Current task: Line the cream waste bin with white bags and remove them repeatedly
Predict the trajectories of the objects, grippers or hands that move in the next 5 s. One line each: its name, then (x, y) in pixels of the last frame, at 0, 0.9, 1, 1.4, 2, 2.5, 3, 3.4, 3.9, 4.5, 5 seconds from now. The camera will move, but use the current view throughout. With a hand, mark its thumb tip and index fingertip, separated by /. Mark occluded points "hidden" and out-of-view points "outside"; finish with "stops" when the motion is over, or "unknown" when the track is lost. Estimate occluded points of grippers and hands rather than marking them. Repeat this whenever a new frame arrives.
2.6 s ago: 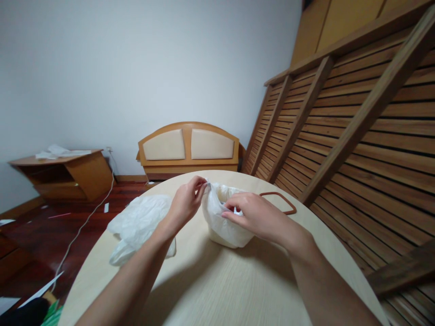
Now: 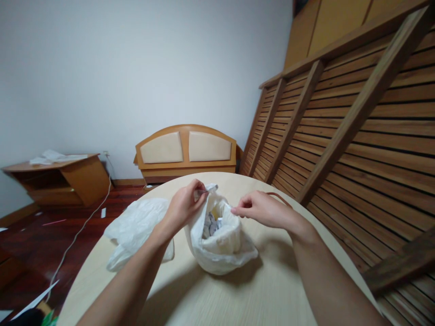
white plastic bag with crumpled paper inside: (219, 234) (218, 232) (219, 232) (220, 233) (225, 232) (226, 238) (222, 237) (219, 218) (217, 215) (219, 207) (225, 201)
cream waste bin: (222, 242) (221, 245) (221, 245) (221, 245) (221, 245) (221, 245) (221, 245) (219, 233) (217, 232) (213, 234) (213, 235)
left hand: (206, 193)/(204, 193) (203, 184)/(206, 183) (201, 183)/(204, 182) (195, 179)/(197, 179) (184, 177)/(186, 176) (190, 182)/(191, 181) (192, 183)/(193, 183) (191, 182)/(192, 181) (181, 176)/(182, 174) (177, 174)/(175, 172) (174, 174)/(174, 172)
right hand: (233, 208)/(241, 218) (230, 185)/(228, 185) (229, 187)/(228, 184) (229, 191)/(226, 186) (248, 193)/(238, 185) (234, 213)/(230, 212) (234, 230)/(229, 231) (236, 206)/(231, 206) (251, 211)/(255, 210) (264, 196)/(260, 196) (282, 175)/(278, 173)

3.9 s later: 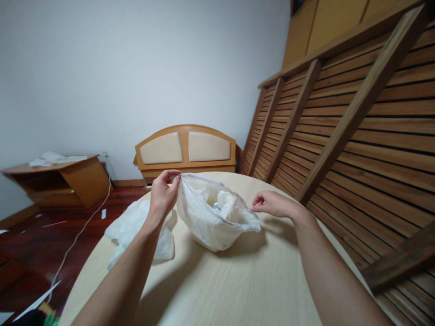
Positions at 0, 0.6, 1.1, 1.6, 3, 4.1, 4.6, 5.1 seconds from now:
white plastic bag with crumpled paper inside: (216, 214) (218, 206) (223, 200) (225, 200) (219, 204) (214, 209) (216, 197) (225, 191)
cream waste bin: (215, 230) (212, 233) (212, 233) (211, 233) (211, 233) (209, 231) (212, 219) (213, 209)
left hand: (180, 175)/(181, 173) (175, 174)/(173, 172) (173, 174)/(173, 171) (166, 180)/(172, 175) (165, 176)/(170, 169) (203, 208)/(206, 208) (207, 204)/(209, 204) (214, 193)/(211, 192)
right hand: (250, 210)/(254, 209) (262, 195)/(258, 194) (279, 174)/(276, 172) (282, 174)/(279, 172) (238, 190)/(233, 189) (224, 224)/(222, 216) (230, 206)/(225, 205) (244, 188)/(240, 188)

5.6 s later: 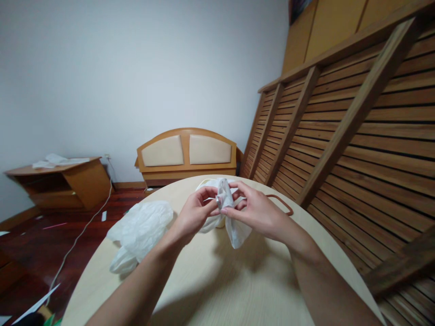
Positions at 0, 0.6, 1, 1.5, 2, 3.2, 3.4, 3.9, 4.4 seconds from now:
white plastic bag with crumpled paper inside: (227, 206) (236, 193) (232, 193) (222, 198) (235, 192) (270, 176) (273, 175) (283, 174) (277, 179)
left hand: (228, 198)/(221, 194) (228, 217)/(221, 206) (232, 208)/(223, 200) (220, 194)/(216, 194) (218, 194)/(219, 188) (217, 201)/(213, 201) (216, 200)/(211, 199) (214, 200)/(204, 179) (220, 201)/(214, 179)
right hand: (223, 210)/(220, 191) (245, 179)/(248, 179) (234, 185)/(239, 182) (222, 215)/(217, 199) (240, 187)/(245, 171) (315, 155)/(329, 152) (323, 155)/(334, 154) (334, 154)/(351, 154) (322, 158)/(324, 155)

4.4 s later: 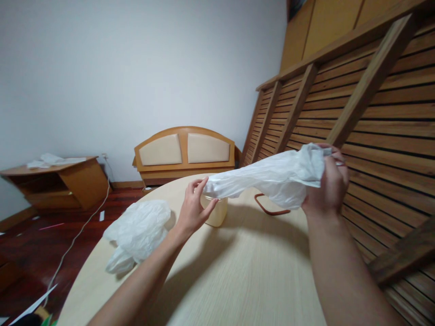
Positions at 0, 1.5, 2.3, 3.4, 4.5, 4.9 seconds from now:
white plastic bag with crumpled paper inside: (272, 176) (234, 230) (233, 226) (250, 197) (238, 238) (231, 229)
cream waste bin: (215, 206) (203, 203) (205, 205) (210, 199) stops
left hand: (216, 198)/(209, 177) (231, 246)/(247, 247) (200, 200)/(202, 199) (199, 193)/(203, 193) (218, 232)/(227, 219) (209, 231)/(218, 224)
right hand: (317, 154)/(318, 150) (218, 217)/(231, 202) (226, 201)/(225, 202) (248, 174)/(248, 178) (234, 207)/(229, 214) (244, 226)/(241, 226)

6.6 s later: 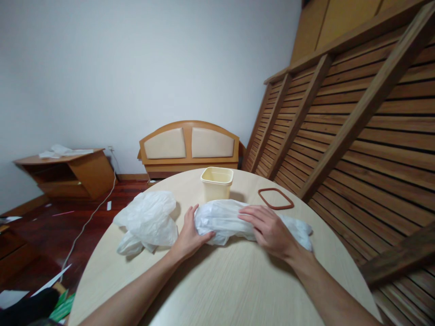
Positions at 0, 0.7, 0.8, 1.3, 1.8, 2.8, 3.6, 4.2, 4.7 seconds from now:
white plastic bag with crumpled paper inside: (239, 222) (235, 233) (237, 235) (240, 234) (238, 231) (238, 231) (239, 233) (234, 228) (230, 225)
left hand: (211, 233)/(198, 206) (197, 231)/(203, 201) (200, 236)/(210, 208) (216, 244)/(220, 220) (230, 248)/(234, 225) (229, 251)/(236, 241) (225, 249)/(227, 242) (219, 239)/(215, 240) (210, 236)/(216, 228)
right hand: (254, 225)/(237, 214) (259, 238)/(238, 216) (263, 236)/(242, 222) (240, 249)/(230, 213) (256, 246)/(236, 225) (265, 211)/(262, 203) (248, 239)/(241, 213) (257, 229)/(259, 224) (265, 226)/(263, 228)

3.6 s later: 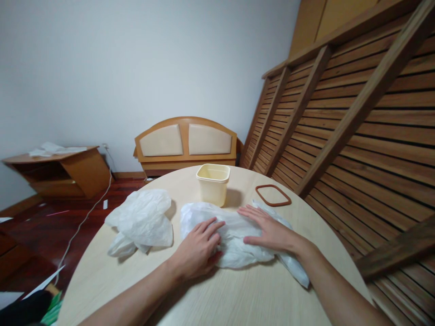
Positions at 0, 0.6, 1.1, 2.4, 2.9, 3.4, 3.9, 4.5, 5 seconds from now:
white plastic bag with crumpled paper inside: (235, 235) (229, 229) (225, 225) (225, 222) (225, 224) (220, 223) (215, 225) (213, 224) (206, 227)
left hand: (219, 252)/(222, 244) (213, 241)/(209, 242) (203, 237)/(210, 229) (219, 250)/(223, 230) (224, 248)/(222, 233) (230, 236)/(229, 219) (223, 230)/(223, 231) (222, 237)/(225, 222) (241, 244)/(242, 244)
right hand: (244, 241)/(237, 212) (253, 230)/(256, 224) (262, 226)/(260, 228) (271, 203)/(267, 191) (235, 243)/(231, 214) (235, 241)/(231, 222) (250, 229)/(246, 230) (264, 221)/(253, 220) (262, 226)/(251, 225)

